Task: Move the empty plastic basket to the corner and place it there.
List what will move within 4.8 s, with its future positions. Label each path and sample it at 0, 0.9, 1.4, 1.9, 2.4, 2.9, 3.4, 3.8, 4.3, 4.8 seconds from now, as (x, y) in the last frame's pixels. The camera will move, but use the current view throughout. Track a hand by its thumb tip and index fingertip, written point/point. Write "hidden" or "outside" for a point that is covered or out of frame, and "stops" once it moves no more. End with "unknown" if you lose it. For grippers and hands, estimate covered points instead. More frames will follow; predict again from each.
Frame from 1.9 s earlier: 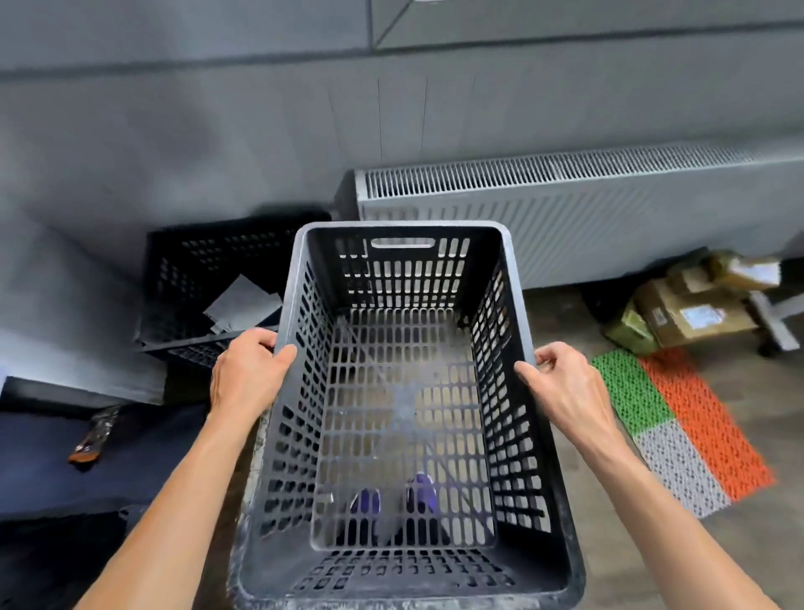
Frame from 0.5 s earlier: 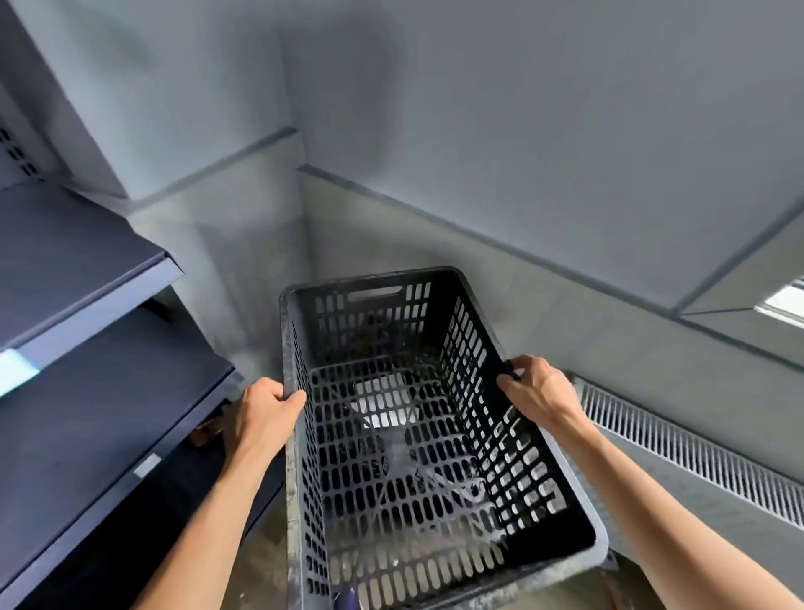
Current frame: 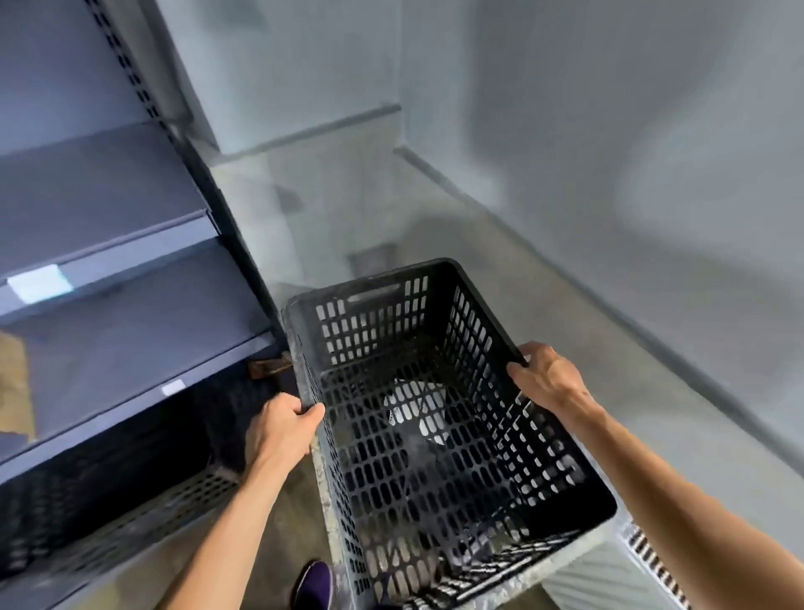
black plastic basket with rounded rim: (433, 434) (475, 403) (476, 409) (469, 412) (456, 407) (433, 398) (436, 400) (443, 389) (437, 387) (430, 386)
left hand: (321, 401)/(304, 432) (379, 404)/(369, 421) (375, 417)/(362, 430) (378, 416)/(350, 426) (392, 416)/(365, 387) (382, 446)/(375, 417) (375, 452)/(376, 422) (375, 435)/(377, 424) (374, 436)/(379, 424) (363, 414)/(362, 403)
right hand: (513, 365)/(518, 353) (529, 336)/(527, 335) (528, 352)/(521, 322) (530, 367)/(535, 330) (484, 396)/(495, 368) (412, 458)/(428, 461) (417, 509)/(426, 492) (422, 512)/(431, 507) stops

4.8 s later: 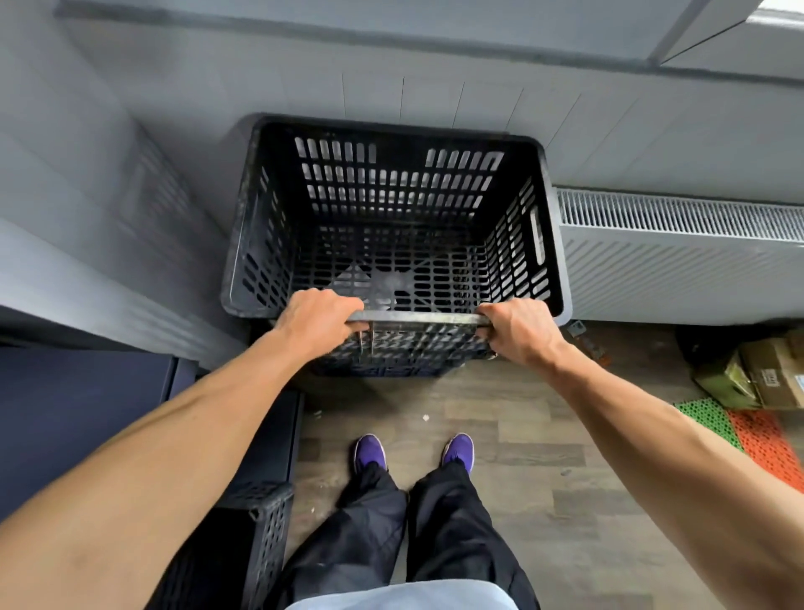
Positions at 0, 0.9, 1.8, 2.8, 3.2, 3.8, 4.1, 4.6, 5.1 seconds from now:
black plastic basket with rounded rim: (396, 239) (389, 227) (389, 226) (392, 236) (392, 233) (393, 228) stops
left hand: (368, 317)/(354, 313) (364, 300)/(346, 290) (350, 313)/(356, 299) (298, 305)/(294, 302) (293, 303)/(293, 304) (292, 298)/(295, 303) (287, 304)/(292, 310) (301, 296)/(291, 304) (289, 305)/(292, 310)
right hand: (482, 325)/(482, 317) (475, 306)/(482, 296) (473, 306)/(479, 301) (483, 318)/(486, 312) (484, 320)/(487, 314) (489, 311)/(486, 302) (476, 316)/(479, 305) (472, 303)/(479, 301) (472, 309)/(474, 313)

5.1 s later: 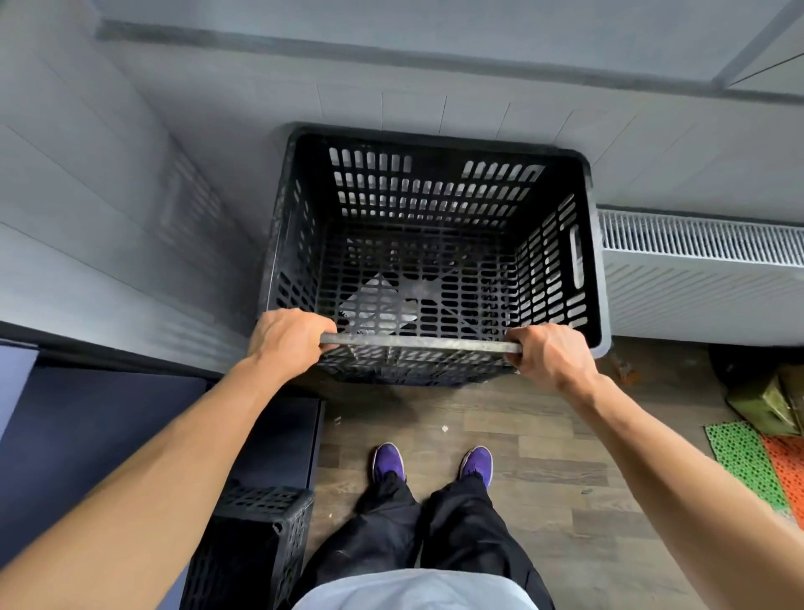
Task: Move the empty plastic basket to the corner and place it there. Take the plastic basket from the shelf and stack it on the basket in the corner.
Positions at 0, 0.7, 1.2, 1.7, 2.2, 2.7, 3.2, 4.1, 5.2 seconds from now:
black plastic basket with rounded rim: (427, 258) (437, 258) (468, 281) (486, 453) stops
black plastic basket with round emblem: (245, 551) (245, 551) (245, 551) (245, 551) (245, 551) (245, 551) (245, 551) outside outside
left hand: (324, 337)/(326, 341) (338, 339)/(329, 337) (402, 360)/(390, 319) (359, 464)/(328, 424) outside outside outside outside outside
right hand: (512, 346)/(512, 350) (521, 343)/(519, 353) (496, 372)/(490, 327) (405, 399)/(377, 375) (314, 606)/(280, 592) outside outside (286, 606)/outside outside

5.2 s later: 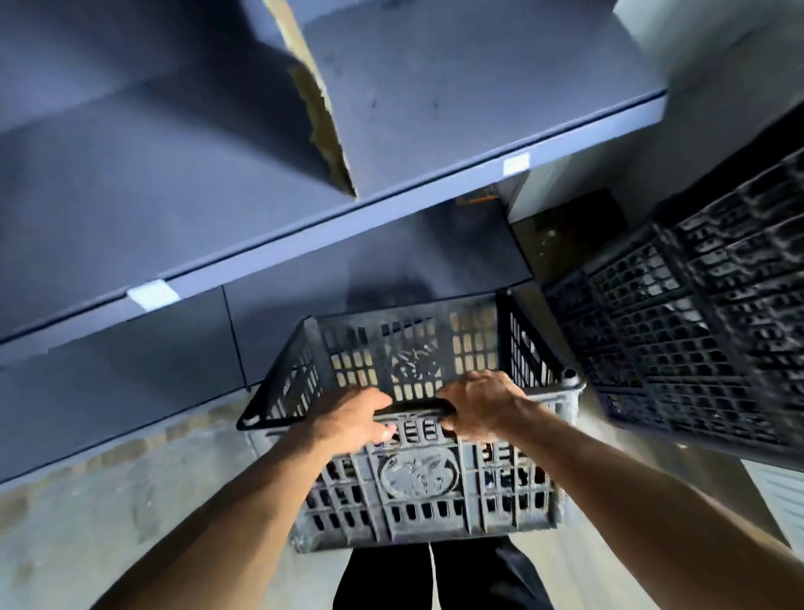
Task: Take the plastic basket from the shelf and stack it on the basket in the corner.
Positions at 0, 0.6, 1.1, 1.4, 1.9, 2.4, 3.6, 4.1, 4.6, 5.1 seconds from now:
black plastic basket with round emblem: (415, 421) (489, 458) (513, 548) outside hidden hidden hidden hidden hidden hidden
left hand: (393, 433)/(384, 413) (483, 475)/(485, 457) (507, 549)/(497, 524) outside unknown
right hand: (439, 419)/(441, 406) (522, 481)/(544, 455) (552, 564)/(578, 577) outside unknown

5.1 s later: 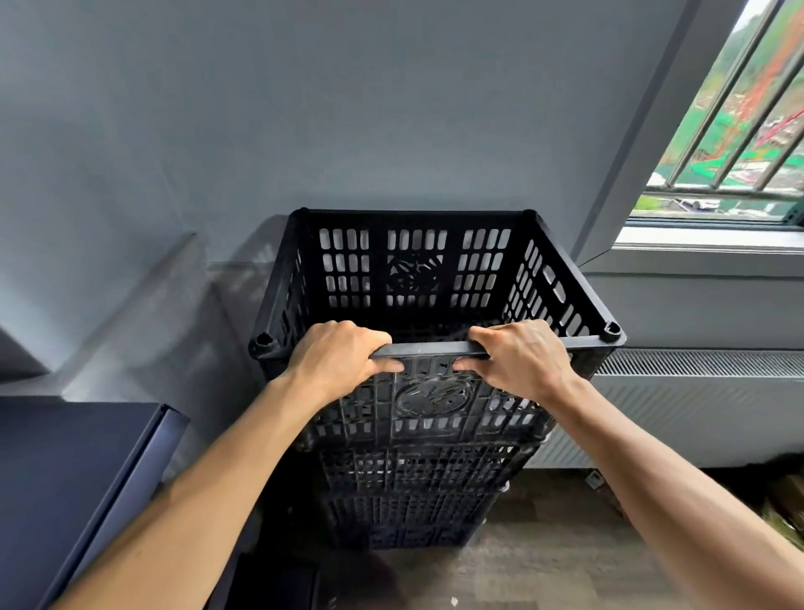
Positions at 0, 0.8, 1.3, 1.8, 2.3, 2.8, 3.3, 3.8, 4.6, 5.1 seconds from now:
left hand: (408, 360)/(381, 349) (408, 349)/(393, 327) (412, 346)/(390, 338) (362, 283)/(347, 288) (287, 285)/(307, 269) (284, 290)/(303, 270) (285, 291)/(298, 274) (287, 295)/(282, 262) (298, 264)/(280, 259) (291, 269)/(275, 267)
right hand: (453, 361)/(479, 343) (484, 352)/(518, 345) (487, 345)/(526, 344) (524, 296)/(536, 310) (564, 303)/(560, 293) (572, 301)/(572, 270) (580, 311)/(588, 276) (572, 314)/(587, 267) (573, 281)/(584, 276) (569, 284)/(582, 281)

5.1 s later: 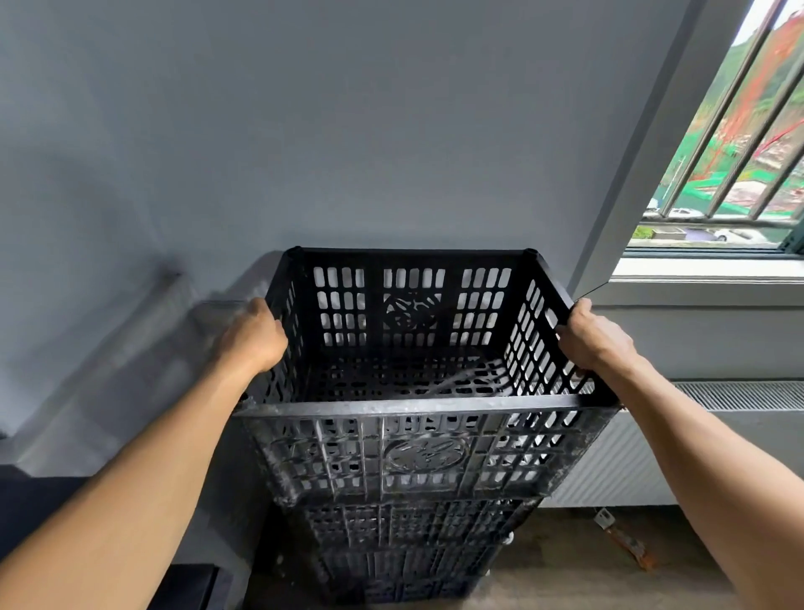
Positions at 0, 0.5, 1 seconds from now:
black plastic basket with round emblem: (421, 377) (421, 379) (434, 396)
left hand: (274, 318)/(257, 315) (294, 342)/(263, 305) (354, 350)/(346, 311)
right hand: (568, 327)/(581, 324) (576, 344)/(586, 332) (557, 348)/(553, 321)

